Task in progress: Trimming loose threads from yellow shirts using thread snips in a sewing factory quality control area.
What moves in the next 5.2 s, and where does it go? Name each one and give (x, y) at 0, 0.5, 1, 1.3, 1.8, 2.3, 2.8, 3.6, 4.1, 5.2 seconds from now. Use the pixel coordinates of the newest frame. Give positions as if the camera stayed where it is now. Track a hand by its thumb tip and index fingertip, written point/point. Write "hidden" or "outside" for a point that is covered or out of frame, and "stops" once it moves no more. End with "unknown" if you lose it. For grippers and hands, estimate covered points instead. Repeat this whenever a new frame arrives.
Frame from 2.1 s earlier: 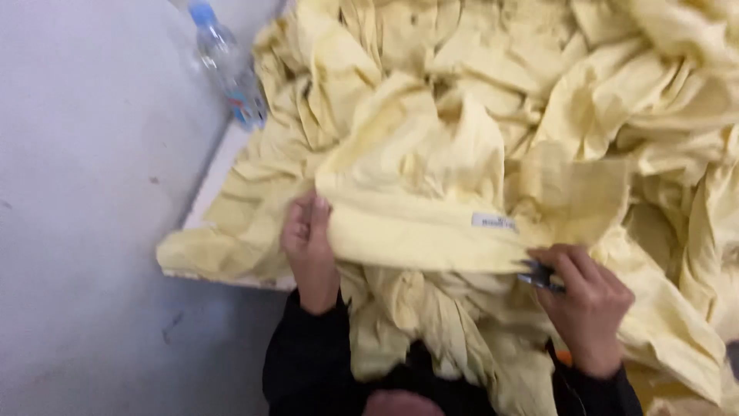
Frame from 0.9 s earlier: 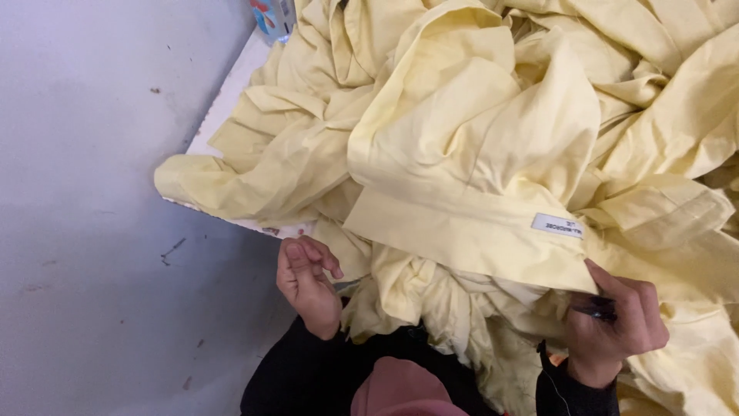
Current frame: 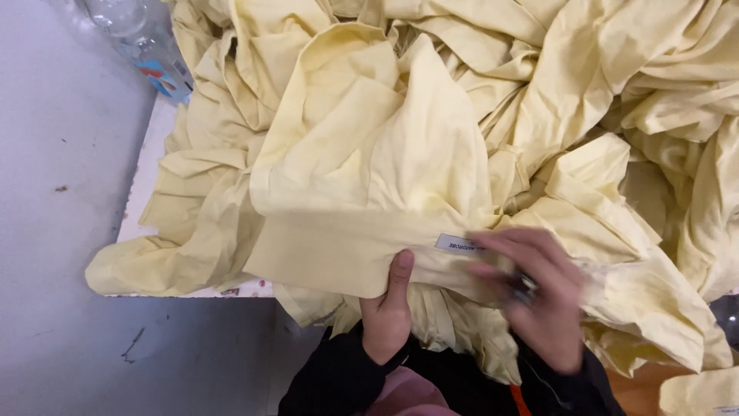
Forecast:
yellow collared shirt with label: (398, 214) (402, 214) (400, 215) (398, 213) (402, 214) (415, 209) (415, 206) (415, 211) (414, 209) (422, 217)
black and teal thread snips: (521, 284) (523, 239) (491, 261) (482, 259) (500, 264) (523, 267) (527, 301) (517, 285) (515, 287) (508, 267)
left hand: (406, 261)/(394, 233) (431, 264)/(414, 240) (424, 269)/(393, 231) (425, 266)/(395, 232) (425, 271)/(386, 227) (458, 266)/(467, 245) (435, 259)/(419, 222) (434, 261)/(410, 220) (434, 264)/(411, 227) (460, 263)/(431, 233)
right hand: (473, 271)/(480, 237) (473, 228)/(491, 228) (469, 265)/(491, 247) (455, 267)/(466, 250) (489, 271)/(509, 263) (483, 253)/(495, 232) (483, 280)/(500, 263) (497, 289)/(520, 276) (492, 284)/(508, 280) (483, 264)/(478, 247)

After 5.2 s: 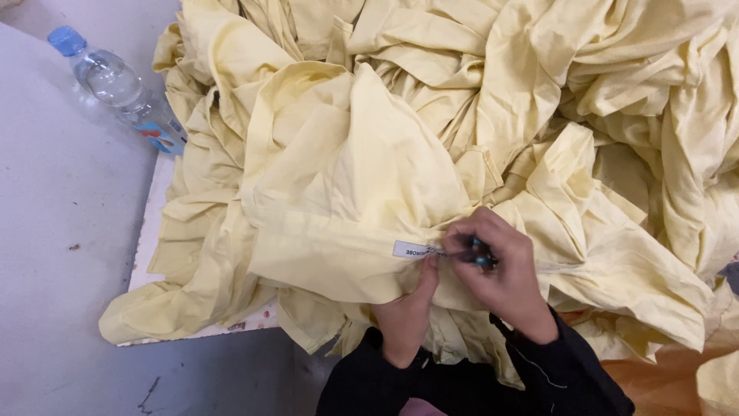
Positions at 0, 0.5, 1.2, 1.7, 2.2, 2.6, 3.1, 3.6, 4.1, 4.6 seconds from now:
black and teal thread snips: (476, 253) (494, 272) (484, 261) (491, 295) (529, 283) (493, 244) (556, 272) (527, 289) (490, 245) (598, 317)
left hand: (434, 258)/(403, 233) (427, 258)/(408, 239) (429, 259)/(407, 240) (359, 292)/(390, 250) (365, 280)/(420, 266) (348, 264)/(373, 242) (378, 272)/(382, 231) (357, 252)/(368, 206) (480, 292)/(464, 246) (419, 272)/(419, 254)
right hand: (454, 254)/(445, 239) (477, 277)/(484, 255) (465, 264)/(463, 246) (446, 281)/(450, 273) (508, 275)/(494, 268) (483, 245)/(467, 230) (508, 251)/(508, 258) (487, 288)/(496, 257) (459, 234)/(448, 229) (549, 291)/(546, 289)

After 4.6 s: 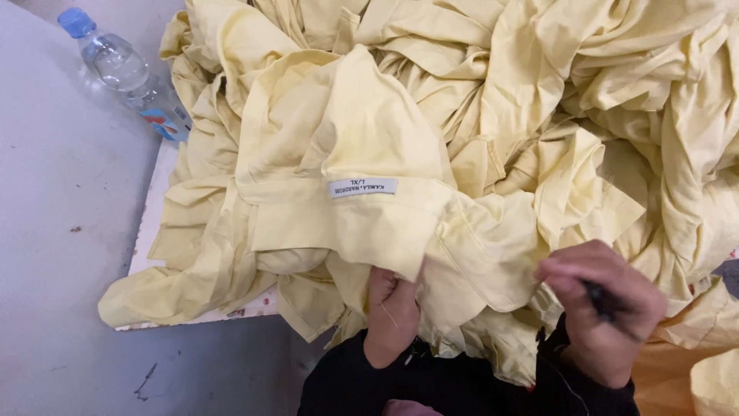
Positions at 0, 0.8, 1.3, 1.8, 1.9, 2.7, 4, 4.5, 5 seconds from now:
yellow collared shirt with label: (398, 214) (426, 229) (421, 211) (380, 203) (370, 206) (404, 212) (356, 197) (353, 190) (346, 185)
black and teal thread snips: (600, 300) (600, 246) (569, 50) (614, 112) (646, 117) hidden (568, 164) (716, 121) (580, 182)
left hand: (421, 259)/(422, 242) (296, 334)/(206, 227) (542, 231)/(526, 103) (3, 38)/(53, 86) outside/(39, 94) (43, 162)/(89, 165) (473, 166)/(477, 180) (466, 179)/(471, 176) (472, 188)/(472, 174)
right hand: (552, 275)/(549, 273) (550, 234)/(548, 226) (484, 67)/(476, 16) (558, 137)/(558, 127) (590, 149)/(595, 127) unknown

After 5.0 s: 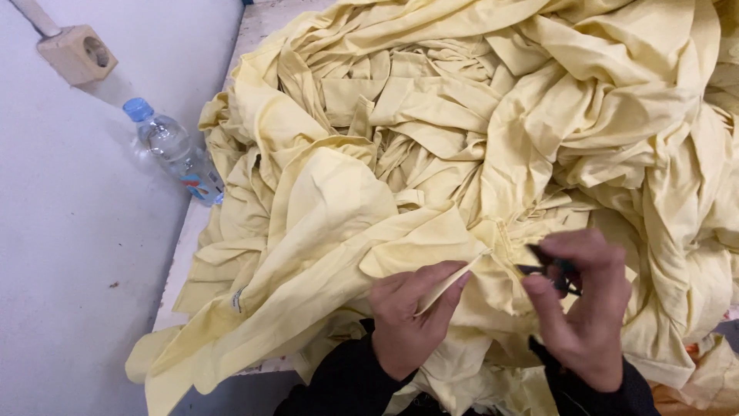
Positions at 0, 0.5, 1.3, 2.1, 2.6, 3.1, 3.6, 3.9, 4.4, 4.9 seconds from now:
yellow collared shirt with label: (364, 272) (365, 272) (362, 271) (364, 267) (367, 264) (367, 264) (379, 290) (375, 305) (360, 295) (390, 210)
black and teal thread snips: (552, 272) (510, 270) (496, 264) (544, 302) (527, 299) (522, 297) (674, 308) (535, 285) (525, 289) (663, 197)
left hand: (465, 277)/(465, 266) (463, 282)/(465, 272) (456, 279)/(465, 260) (454, 287)/(461, 289) (451, 295)/(446, 313) (453, 302)/(446, 317) (505, 361)/(498, 335) (332, 264)/(291, 228) (193, 210)/(227, 162) (113, 138)/(26, 76)
right hand: (529, 277)/(547, 245) (498, 270)/(515, 256) (484, 265)/(495, 250) (497, 298)/(499, 296) (507, 301)/(521, 280) (515, 302)/(522, 290) (621, 281)/(624, 274) (501, 283)/(495, 251) (509, 287)/(506, 280) (589, 238)/(581, 230)

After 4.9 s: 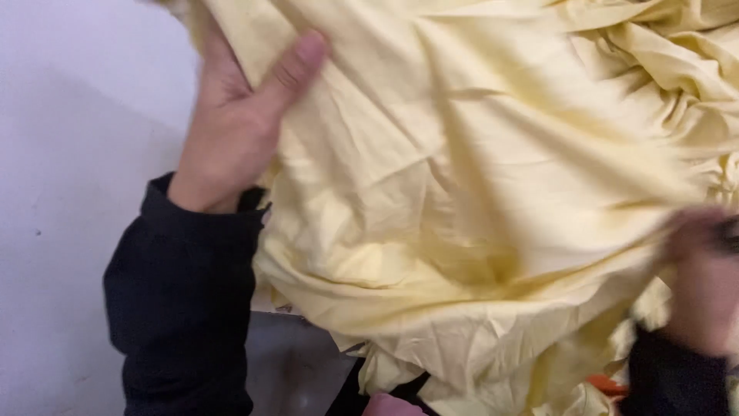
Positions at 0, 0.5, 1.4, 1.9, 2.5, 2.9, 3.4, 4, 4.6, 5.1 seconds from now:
yellow collared shirt with label: (462, 185) (522, 215) (530, 206) (498, 225) (510, 237) (501, 240) (499, 246) (502, 247) (503, 243) (491, 245)
black and teal thread snips: (727, 235) outside (473, 372) (572, 279) (590, 327) (455, 393) (445, 365) (450, 365) (594, 366) (605, 322)
left hand: (312, 36)/outside (374, 78)/(353, 68) (378, 102)/(374, 109) (366, 244)/(352, 227) (470, 309)/(469, 305) (423, 334)/(425, 338) (424, 348)/(425, 357) (431, 351)/(431, 360) (375, 254)/(358, 254) (348, 252)/(337, 244)
right hand: (637, 262)/(630, 253) (682, 167)/(683, 155) (484, 352)/(452, 341) (541, 256)/(542, 259) (552, 299)/(563, 290) (468, 386)/(434, 379) (455, 365)/(442, 366) (461, 367)/(452, 369) (566, 333)/(581, 322) (597, 306)/(608, 312)

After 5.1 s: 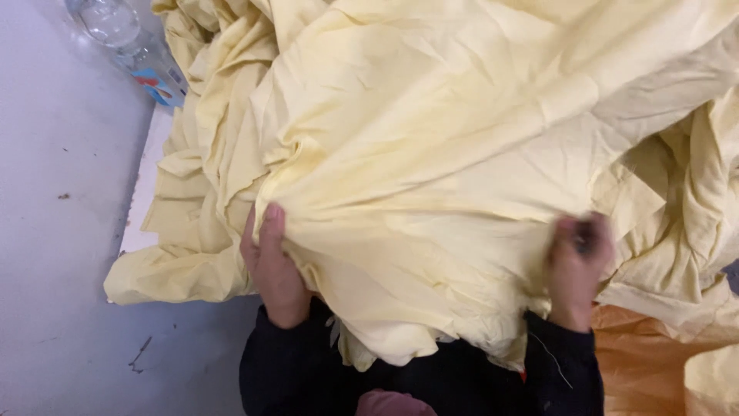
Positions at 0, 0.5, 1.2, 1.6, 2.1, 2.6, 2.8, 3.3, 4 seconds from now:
yellow collared shirt with label: (450, 173) (503, 191) (488, 196) (455, 186) (451, 176) (443, 175) (436, 172) (430, 180) (437, 191)
black and teal thread snips: (584, 237) outside (689, 277) (555, 306) (556, 226) (489, 210) (562, 206) (534, 212) (517, 373)
left hand: (271, 213)/(264, 204) (278, 240)/(270, 240) (319, 246)/(324, 260) (460, 315)/(474, 304) (402, 322)/(420, 309) (361, 268)/(350, 253) (310, 270)/(326, 269) (290, 273)/(304, 279) (269, 283)/(259, 248)
right hand: (575, 221)/(588, 227) outside (660, 246)/(652, 240) (518, 300)/(512, 262) (548, 212)/(531, 204) (477, 196)/(470, 181) (522, 193)/(518, 205) (507, 192)/(496, 192) (501, 324)/(491, 321)

